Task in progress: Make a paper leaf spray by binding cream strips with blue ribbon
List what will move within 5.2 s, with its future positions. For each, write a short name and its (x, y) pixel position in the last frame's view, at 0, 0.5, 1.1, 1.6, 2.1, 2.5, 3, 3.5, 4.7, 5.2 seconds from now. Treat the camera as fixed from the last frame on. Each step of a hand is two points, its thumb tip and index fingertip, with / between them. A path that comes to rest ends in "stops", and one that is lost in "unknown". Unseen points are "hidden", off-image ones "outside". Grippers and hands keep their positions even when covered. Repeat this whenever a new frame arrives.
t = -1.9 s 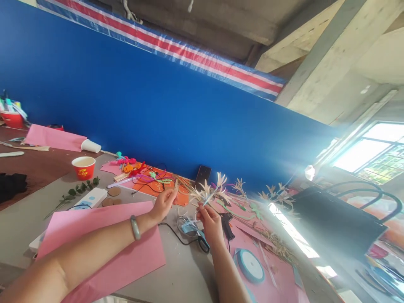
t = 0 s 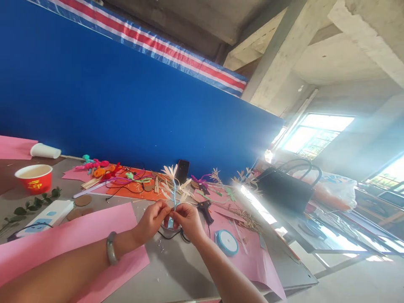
cream leaf spray with blue stem: (175, 189) (186, 191) (178, 198) (202, 198) (240, 176) (244, 176) (224, 171) (195, 171) (174, 185) (167, 187)
left hand: (170, 206)/(168, 214) (168, 200)/(167, 211) (172, 219)/(173, 222) (165, 207)/(165, 212) (164, 211)/(159, 219) (166, 212)/(161, 218) (167, 214)/(163, 218) (167, 212)/(165, 216) (171, 202)/(170, 209) (171, 202)/(169, 203)
right hand: (169, 211)/(175, 215) (178, 214)/(183, 217) (173, 219)/(181, 223) (188, 212)/(191, 212) (236, 186)/(235, 190) (242, 186)/(241, 187) (224, 185)/(224, 186) (200, 189)/(198, 194) (173, 205)/(171, 213) (173, 204)/(172, 202)

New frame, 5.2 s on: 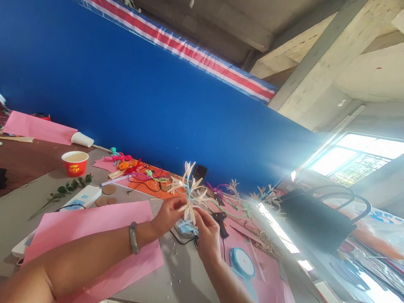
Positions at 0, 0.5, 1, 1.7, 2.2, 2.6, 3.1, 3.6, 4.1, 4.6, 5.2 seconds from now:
cream leaf spray with blue stem: (189, 192) (196, 200) (193, 196) (194, 193) (196, 194) (199, 195) (190, 198) (191, 198) (194, 195) (189, 195) (186, 192)
left hand: (192, 208)/(189, 209) (194, 213)/(194, 214) (193, 212)/(192, 214) (191, 205)/(189, 204) (190, 202)/(187, 211) (179, 182)/(183, 179) (186, 190)/(181, 185) (186, 193)/(182, 195) (183, 185)/(179, 174) (189, 204)/(186, 204) (186, 198)/(182, 202)
right hand: (194, 211)/(192, 208) (197, 211)/(195, 212) (195, 211)/(195, 208) (189, 216)/(188, 219) (189, 215)/(188, 221) (194, 217)/(192, 220) (187, 222)/(185, 226) (185, 220)/(182, 222) (190, 217)/(188, 219) (186, 219)/(186, 230) (187, 222)/(184, 230)

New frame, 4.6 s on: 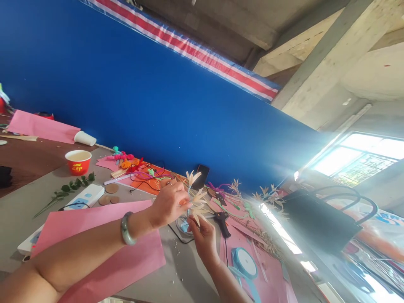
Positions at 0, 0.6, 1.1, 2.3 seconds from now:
cream leaf spray with blue stem: (192, 195) (189, 192) (227, 186) (321, 212)
left hand: (192, 204)/(188, 204) (189, 198)/(185, 202) (202, 224)/(199, 227) (199, 296)/(194, 296)
right hand: (189, 219)/(189, 230) (189, 222)/(186, 230) (220, 204)/(219, 205) (313, 221)/(310, 221)

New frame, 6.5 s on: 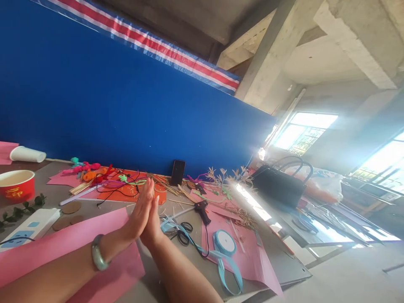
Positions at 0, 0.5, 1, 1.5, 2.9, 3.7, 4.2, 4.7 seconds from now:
large pink paper sheet: (73, 257) (73, 257) (73, 257) (73, 257) (73, 257) (73, 257) (73, 257) outside

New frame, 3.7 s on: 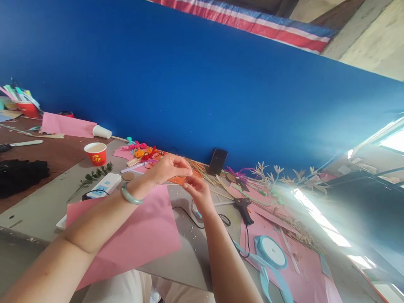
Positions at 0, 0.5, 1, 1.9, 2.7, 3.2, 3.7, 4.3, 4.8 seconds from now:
large pink paper sheet: (123, 231) (123, 231) (107, 254) (87, 275) (102, 267) (103, 266) (104, 265) (107, 260) (108, 262)
left hand: (192, 170)/(190, 172) (191, 165)/(186, 175) (148, 236)/(151, 222) outside/(152, 248) outside/(156, 247) outside/(156, 247) outside/(156, 248) outside/(156, 248) outside/(156, 250)
right hand: (184, 183)/(182, 179) (187, 179)/(187, 185) (181, 194)/(181, 198) (170, 207)/(169, 198) (176, 194)/(175, 194) (192, 181)/(191, 184) (195, 197)/(194, 196) (211, 199)/(212, 199) (205, 189)/(205, 191)

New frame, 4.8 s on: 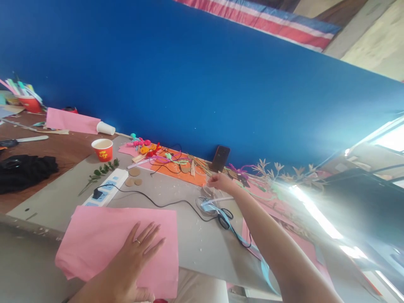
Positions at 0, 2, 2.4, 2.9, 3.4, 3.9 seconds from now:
large pink paper sheet: (123, 251) (140, 235) stops
small fan of cream strips: (193, 168) (193, 168) (193, 168) (191, 170) (182, 171) (183, 172)
left hand: (149, 297)/(166, 241) (169, 189)/(164, 187) (191, 183)/(183, 189) (183, 178)/(181, 174) (183, 176)/(182, 177) (183, 175)/(181, 177)
right hand: (210, 184)/(209, 186) (221, 196)/(224, 202) (195, 172)/(196, 172) (196, 173)/(197, 176) (183, 184)/(185, 185) (189, 180)/(190, 184)

